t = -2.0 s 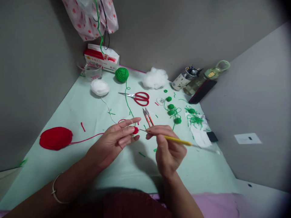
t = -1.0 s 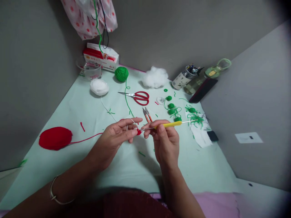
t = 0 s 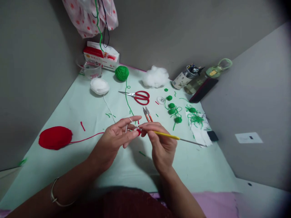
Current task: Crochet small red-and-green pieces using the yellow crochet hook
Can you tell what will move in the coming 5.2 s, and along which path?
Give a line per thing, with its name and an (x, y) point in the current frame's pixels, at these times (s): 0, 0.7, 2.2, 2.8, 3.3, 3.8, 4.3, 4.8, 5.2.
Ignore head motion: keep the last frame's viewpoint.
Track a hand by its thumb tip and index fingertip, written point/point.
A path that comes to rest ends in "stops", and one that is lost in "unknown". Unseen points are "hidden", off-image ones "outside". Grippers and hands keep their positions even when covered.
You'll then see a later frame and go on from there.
yellow crochet hook: (165, 135) (169, 129) (172, 130) (169, 123) (193, 124) (273, 155) (231, 145) (205, 137) (151, 131)
small red-and-white crochet piece: (138, 131) (140, 130) (138, 130) (139, 136) (178, 145) (186, 155) (193, 164) (200, 173) (147, 156)
green yarn strand: (127, 101) (127, 101) (127, 101) (127, 101) (127, 101) (93, 97) (86, 100) (95, 128) (130, 135)
white yarn strand: (131, 121) (133, 121) (131, 118) (137, 121) (159, 135) (177, 167) (137, 154) (155, 159) (128, 146)
left hand: (141, 130)/(141, 117) (141, 127)/(142, 119) (139, 126)/(141, 115) (141, 133)/(147, 119) (127, 119)/(131, 121) (80, 105)/(80, 99) (85, 117)/(84, 121) (88, 135)/(76, 140) (135, 134)/(132, 136)
right hand: (150, 131)/(143, 129) (154, 127)/(148, 126) (157, 127)/(151, 128) (162, 122)/(156, 126) (188, 131)/(183, 135) (250, 183)/(206, 147) (243, 187)/(228, 182) (210, 163)/(197, 171) (143, 139)/(133, 133)

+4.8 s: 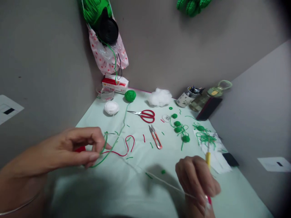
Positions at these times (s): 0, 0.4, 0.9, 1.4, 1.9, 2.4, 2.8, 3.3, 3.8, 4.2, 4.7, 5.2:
yellow crochet hook: (208, 159) (155, 150) (152, 150) (152, 150) (156, 147) (163, 177) (167, 183) (177, 158) (174, 158) (174, 151) (164, 170) (170, 165)
small red-and-white crochet piece: (208, 201) (151, 175) (151, 169) (148, 171) (147, 164) (149, 155) (152, 158) (148, 155) (150, 156) (154, 150) (157, 148) (150, 149)
green yarn strand: (107, 145) (136, 153) (132, 137) (137, 147) (141, 138) (146, 139) (146, 138) (143, 138) (142, 140) (138, 138) (144, 138) (142, 137)
white yarn strand: (157, 178) (134, 164) (134, 160) (134, 158) (122, 124) stops
left hand: (102, 151)/(93, 155) (139, 152)/(137, 154) (128, 131)/(127, 126) (133, 130)/(137, 152) (145, 138)/(148, 139) (153, 147)/(153, 134) (154, 149)/(155, 139) (152, 149)/(152, 135) (153, 148)/(153, 137) (138, 129)/(138, 130) (158, 150)/(153, 135) (156, 151)/(149, 129)
right hand: (215, 188)/(206, 199) (147, 158)/(138, 152) (146, 153)/(143, 160) (145, 155)/(142, 161) (147, 151)/(143, 148) (154, 156)/(150, 149) (156, 158)/(152, 153) (161, 153)/(156, 149) (158, 150)/(155, 148) (161, 147)/(158, 146) (153, 152)/(148, 144) (154, 152)/(149, 147)

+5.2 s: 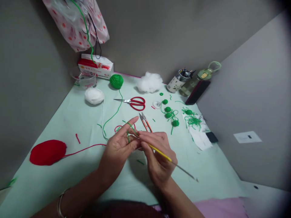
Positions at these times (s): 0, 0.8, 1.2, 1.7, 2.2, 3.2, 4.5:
yellow crochet hook: (161, 154) (160, 157) (166, 167) (158, 173) (173, 136) (165, 144) (175, 151)
small red-and-white crochet piece: (139, 139) (138, 144) (138, 143) (137, 141) (137, 140) (142, 146) (139, 140)
left hand: (145, 140)/(138, 117) (144, 140)/(137, 119) (149, 145)/(144, 123) (147, 143)/(143, 123) (139, 135)/(142, 127) (144, 142)/(144, 125) (139, 139)/(140, 126)
right hand: (144, 142)/(138, 138) (144, 141)/(139, 137) (150, 144)/(147, 143) (146, 146)/(142, 141) (160, 135)/(156, 134) (148, 138)/(143, 136) (153, 145)/(145, 144)

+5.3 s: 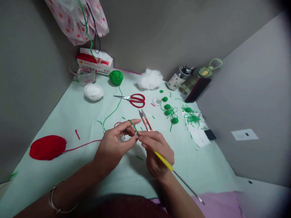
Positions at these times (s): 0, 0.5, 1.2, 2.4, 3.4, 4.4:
yellow crochet hook: (164, 161) (165, 134) (159, 126) (154, 132) (166, 148) (171, 133)
small red-and-white crochet piece: (137, 137) (144, 135) (149, 129) (143, 141) (140, 137) (133, 135)
green yarn strand: (133, 124) (134, 122) (136, 120) (131, 122) (130, 124) (127, 121)
left hand: (138, 135)/(140, 122) (143, 134)/(142, 120) (140, 130)/(138, 117) (131, 126)/(137, 120) (137, 133)/(136, 120) (134, 131)/(136, 117)
right hand: (146, 142)/(138, 140) (149, 130)/(145, 129) (152, 123)/(147, 124) (145, 136)/(143, 136) (145, 137)/(143, 134) (158, 132)/(153, 132)

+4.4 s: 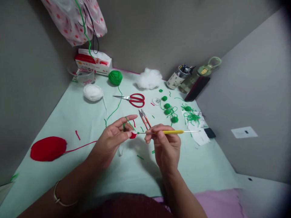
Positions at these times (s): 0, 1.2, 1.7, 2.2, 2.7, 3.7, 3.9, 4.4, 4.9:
yellow crochet hook: (171, 132) (165, 131) (172, 132) (168, 162) (174, 135) (171, 131) (172, 135) (154, 170) (167, 140)
small red-and-white crochet piece: (133, 134) (137, 135) (137, 137) (137, 134) (138, 137) (143, 143) (138, 139) (138, 142) (141, 139)
green yarn strand: (127, 121) (133, 124) (133, 125) (131, 125) (133, 127) (136, 125) (133, 125) (134, 125) (136, 127)
left hand: (135, 131)/(136, 116) (139, 132)/(141, 122) (140, 134)/(141, 123) (139, 134)/(139, 122) (140, 134)/(140, 122) (141, 140)/(145, 120) (135, 134)/(144, 126) (143, 139)/(143, 121) (142, 136)/(144, 123)
right hand: (158, 132)/(153, 131) (152, 130)/(147, 129) (158, 132)/(151, 133) (146, 145)/(139, 143) (159, 134)/(154, 135) (161, 131)/(156, 134) (158, 135)/(150, 138) (144, 144)/(138, 141) (151, 134)/(146, 134)

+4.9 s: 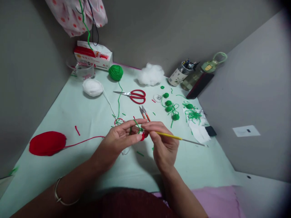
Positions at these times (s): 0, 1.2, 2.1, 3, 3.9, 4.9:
yellow crochet hook: (168, 136) (166, 124) (168, 124) (165, 156) (162, 132) (171, 151)
small red-and-white crochet piece: (142, 136) (134, 137) (137, 135) (138, 137) (140, 134) (138, 133)
left hand: (143, 133)/(145, 119) (138, 130)/(144, 120) (138, 132)/(142, 121) (139, 132)/(144, 122) (142, 132)/(142, 119) (139, 131)/(139, 118)
right hand: (152, 131)/(146, 130) (158, 123)/(153, 125) (160, 124)/(152, 128) (148, 139)/(142, 134) (149, 130)/(144, 129) (149, 139)/(141, 134)

